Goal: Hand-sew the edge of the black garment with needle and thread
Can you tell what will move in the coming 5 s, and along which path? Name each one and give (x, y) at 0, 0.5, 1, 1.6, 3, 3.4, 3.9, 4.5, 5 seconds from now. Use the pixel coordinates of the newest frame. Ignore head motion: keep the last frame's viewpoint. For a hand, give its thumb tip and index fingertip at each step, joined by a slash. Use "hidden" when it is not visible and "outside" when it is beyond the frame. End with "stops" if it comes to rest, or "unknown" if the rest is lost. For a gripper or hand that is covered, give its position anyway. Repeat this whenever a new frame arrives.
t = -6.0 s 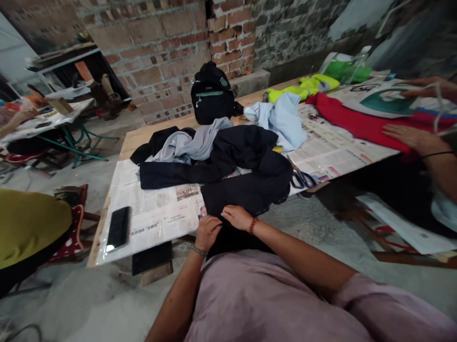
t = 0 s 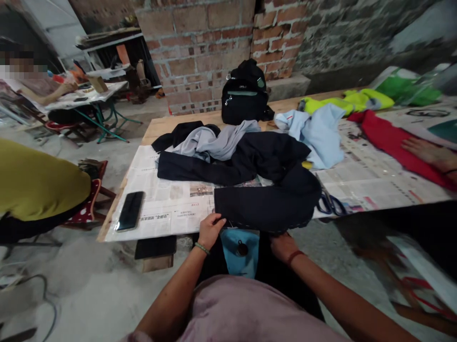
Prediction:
needle with thread: hidden hidden hidden (232, 231) (227, 217) hidden hidden hidden (228, 217)

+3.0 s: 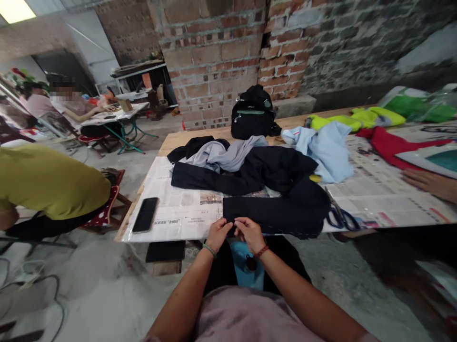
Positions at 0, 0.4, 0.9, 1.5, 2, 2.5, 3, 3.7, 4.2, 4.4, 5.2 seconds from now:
needle with thread: (235, 223) hidden hidden hidden (236, 223) (236, 221) (235, 219) (240, 215) (250, 213) (243, 235) (243, 236)
left hand: (232, 223)/(231, 228) (233, 225)/(230, 230) (233, 227)/(234, 229) (232, 227)/(234, 230) (234, 227)/(234, 230) (234, 226)/(234, 232) (234, 228)/(235, 231) (235, 228)/(235, 232) (234, 228)/(236, 230) (232, 230)/(235, 226) (228, 232)/(231, 234)
right hand: (236, 220)/(234, 220) (237, 224)/(234, 224) (235, 224)/(231, 224) (235, 225)/(230, 226) (237, 219)/(236, 221) (238, 225)/(235, 226) (237, 217)/(235, 217) (244, 209)/(241, 208) (254, 211)/(250, 209) (247, 239)/(243, 239) (246, 241)/(244, 243)

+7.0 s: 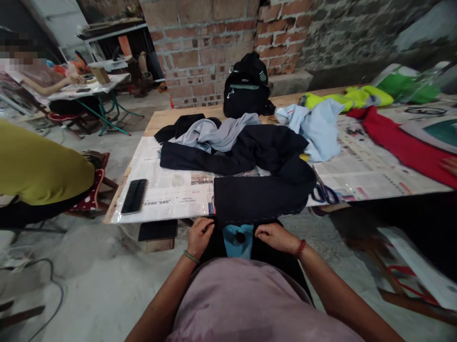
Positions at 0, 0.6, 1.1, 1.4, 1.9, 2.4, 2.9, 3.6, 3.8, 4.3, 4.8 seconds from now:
needle with thread: (238, 224) (240, 233) (262, 229) (259, 230) (234, 223) (232, 220) (231, 219) (230, 214) (230, 216) (231, 212) (238, 208)
left hand: (213, 224)/(215, 220) (224, 227)/(226, 217) (218, 226)/(227, 218) (225, 222)/(228, 220) (227, 214)/(230, 214) (227, 215)/(231, 213) (228, 216)/(231, 216) (227, 219)/(230, 217) (226, 218)/(229, 211) (228, 218)/(232, 217) (227, 217)/(230, 215)
right hand: (259, 235)/(255, 240) (244, 234)/(241, 235) (269, 225)/(268, 226) (267, 228)/(265, 229) (237, 227)/(235, 229) (235, 223)/(233, 225) (233, 221)/(231, 225) (231, 217)/(229, 221) (232, 219)/(231, 220) (232, 219)/(232, 224) (242, 209)/(239, 210)

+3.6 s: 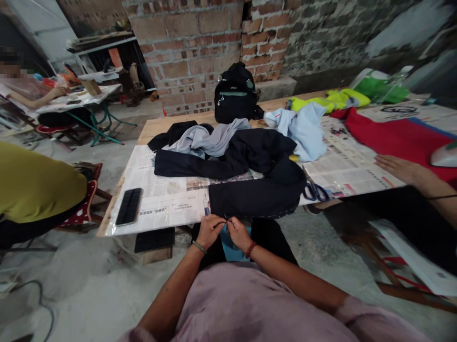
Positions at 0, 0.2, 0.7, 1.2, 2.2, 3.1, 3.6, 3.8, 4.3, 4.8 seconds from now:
needle with thread: (226, 219) (227, 220) (227, 216) (234, 212) (227, 215) hidden hidden hidden (227, 209) (228, 209)
left hand: (224, 223)/(227, 221) (223, 223)/(225, 215) (225, 223)/(228, 221) (224, 221)/(227, 219) (223, 227)/(224, 221) (219, 242)/(222, 243) (216, 239)/(216, 243) (219, 230)/(218, 223) (223, 213)/(226, 210) (225, 215)/(229, 213)
right hand: (228, 221)/(226, 225) (229, 223)/(228, 224) (229, 223)/(229, 228) (237, 213)/(235, 214) (227, 211)/(228, 211) (228, 206)/(231, 204) (228, 207)/(230, 207) (229, 206)/(231, 206) (228, 209)/(229, 207) (228, 205)/(229, 206)

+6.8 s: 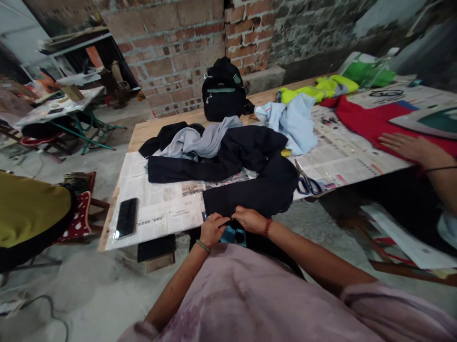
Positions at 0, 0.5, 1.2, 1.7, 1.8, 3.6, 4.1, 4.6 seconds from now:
blue-handled scissors: (306, 181) (306, 181) (306, 181) (306, 181) (306, 181) (321, 199) (256, 233) (237, 233)
needle with thread: hidden hidden hidden (240, 215) (243, 211) (207, 217) (206, 215) (210, 215)
left hand: (224, 225)/(230, 219) (226, 225)/(230, 222) (225, 227)/(228, 216) (224, 232)/(226, 221) (223, 232)/(225, 223) (204, 216)/(207, 213) (202, 213)/(206, 210) (207, 212)/(211, 210)
right hand: (236, 218)/(232, 221) (239, 219)/(235, 222) (239, 217)/(235, 220) (248, 207)/(247, 206) (252, 201)/(252, 201) (325, 196)/(314, 197) (263, 248)/(257, 231) (247, 244)/(244, 231)

